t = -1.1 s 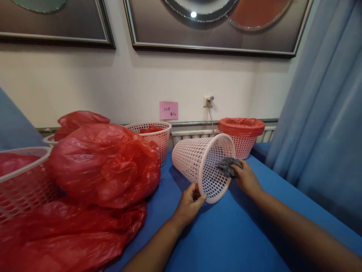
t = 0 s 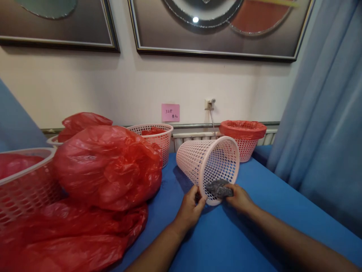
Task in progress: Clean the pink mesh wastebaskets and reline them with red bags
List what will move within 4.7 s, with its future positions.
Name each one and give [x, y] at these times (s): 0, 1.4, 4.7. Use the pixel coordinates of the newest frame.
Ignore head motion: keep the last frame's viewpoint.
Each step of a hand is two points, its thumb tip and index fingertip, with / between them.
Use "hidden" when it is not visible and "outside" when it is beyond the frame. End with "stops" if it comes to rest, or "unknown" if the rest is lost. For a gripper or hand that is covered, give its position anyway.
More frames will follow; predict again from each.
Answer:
grey cleaning cloth: [219, 189] [203, 201] [237, 227]
red plastic bag: [74, 237] [74, 237] outside
right hand: [225, 197]/[222, 191] [220, 211]/[204, 209] [257, 221]/[252, 219]

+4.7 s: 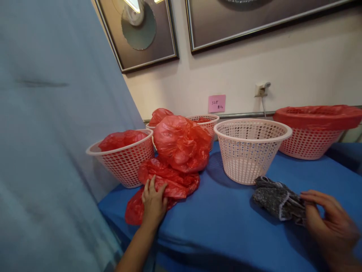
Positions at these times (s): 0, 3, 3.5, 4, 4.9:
grey cleaning cloth: [278, 201] [287, 185] stops
red plastic bag: [167, 184] [207, 79] [256, 119] [249, 119] [246, 123]
left hand: [164, 195]/[167, 186] [159, 43]/[165, 56] [259, 111]/[262, 118] [240, 135]/[234, 132] [218, 143]/[223, 146]
right hand: [306, 203]/[300, 200] [269, 113]/[269, 110] [271, 103]/[275, 107] [269, 102]/[268, 104] [277, 134]/[280, 131]

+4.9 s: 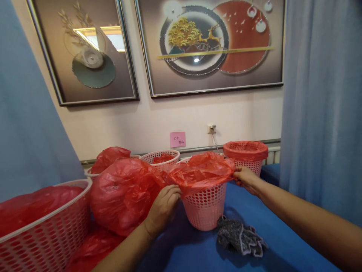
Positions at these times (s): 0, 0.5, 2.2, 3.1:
pink mesh wastebasket: [204, 202] [204, 202] [201, 223] [201, 219]
red plastic bag: [203, 172] [201, 173] [202, 197] [198, 185]
left hand: [179, 199]/[184, 200] [183, 199]/[185, 194] [181, 161]/[178, 167] [182, 170]/[177, 169]
right hand: [229, 177]/[230, 173] [223, 174]/[223, 168] unknown

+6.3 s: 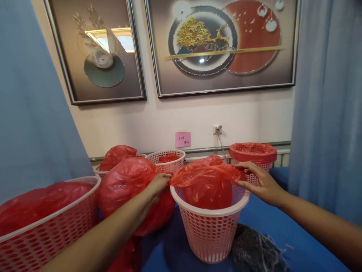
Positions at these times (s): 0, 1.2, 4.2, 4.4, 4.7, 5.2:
pink mesh wastebasket: [210, 223] [210, 223] [209, 217] [208, 217] [205, 216] [205, 216]
red plastic bag: [207, 184] [205, 184] [206, 191] stops
left hand: [176, 177]/[177, 175] [176, 206]/[183, 206] unknown
right hand: [239, 180]/[235, 167] [249, 198]/[247, 197] [245, 195]/[237, 198] [240, 199]/[233, 191] [234, 206]/[238, 184] [234, 173]/[228, 172]

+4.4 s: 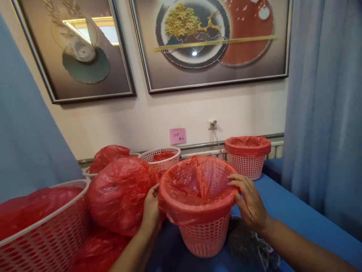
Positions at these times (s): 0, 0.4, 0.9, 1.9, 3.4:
right hand: [234, 195]/[228, 187] [229, 202]/[233, 180] [228, 169]/[223, 168] [231, 194]/[225, 179] [236, 206]/[234, 185]

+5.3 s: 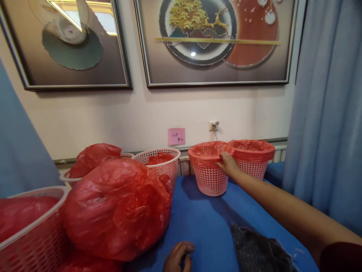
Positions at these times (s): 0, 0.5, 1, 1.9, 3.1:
right hand: [218, 163]/[217, 159] [214, 163]/[213, 159] [216, 171]/[215, 160] outside outside/[215, 269]

